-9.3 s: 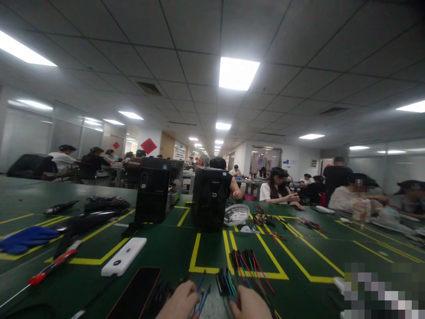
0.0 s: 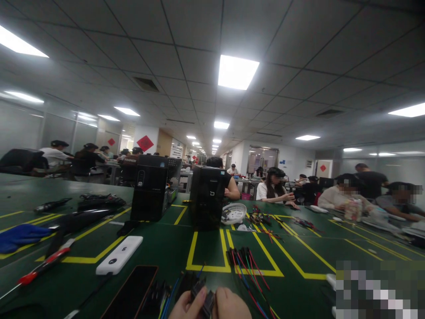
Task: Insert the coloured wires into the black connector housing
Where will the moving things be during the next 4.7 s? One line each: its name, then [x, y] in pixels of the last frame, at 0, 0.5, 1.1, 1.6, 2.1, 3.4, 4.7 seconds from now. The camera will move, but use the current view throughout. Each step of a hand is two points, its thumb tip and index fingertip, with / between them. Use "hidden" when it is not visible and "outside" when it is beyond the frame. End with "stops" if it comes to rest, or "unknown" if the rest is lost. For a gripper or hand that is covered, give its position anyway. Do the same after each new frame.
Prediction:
green wire: hidden hidden hidden [205, 307] [205, 308] [201, 282] [209, 299]

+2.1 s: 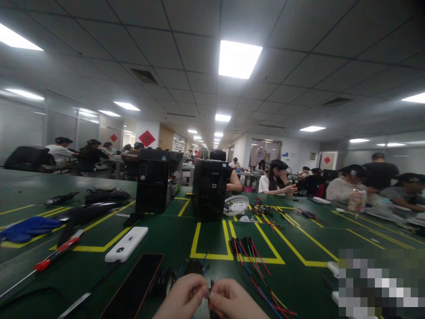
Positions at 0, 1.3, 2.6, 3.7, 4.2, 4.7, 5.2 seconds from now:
green wire: [209, 292] [205, 270] [213, 285] [227, 273] [230, 264] [230, 270] [229, 273]
left hand: [209, 286]/[207, 301] [193, 256]/[197, 257] [208, 279]/[207, 294] [213, 292]/[217, 314] [212, 283]/[213, 303] [209, 282]/[205, 302] [208, 286]/[207, 300]
right hand: [207, 295]/[212, 306] [215, 281]/[210, 305] [226, 273]/[231, 285] [245, 250]/[240, 249] [223, 265]/[219, 272] [217, 275]/[214, 278] [216, 276]/[211, 282]

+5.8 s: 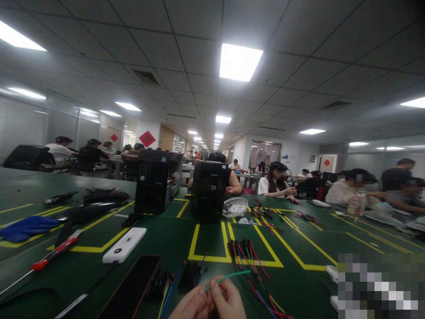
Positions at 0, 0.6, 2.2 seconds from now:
red and blue wires with black plugs: [238, 254] [238, 254] [230, 263]
right hand: [211, 281]/[208, 287] [213, 282]/[208, 289] [237, 277]/[237, 280]

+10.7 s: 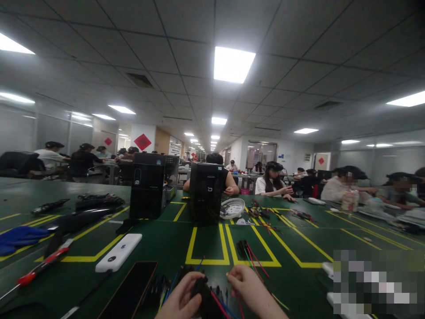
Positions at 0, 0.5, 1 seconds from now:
bunch of black connectors with coloured wires: [203, 295] [193, 285] [195, 292]
left hand: [199, 292]/[205, 279] [185, 267]/[193, 265] [189, 269]/[200, 274]
right hand: [231, 275]/[230, 281] [240, 267]/[234, 269] [233, 282]/[233, 285]

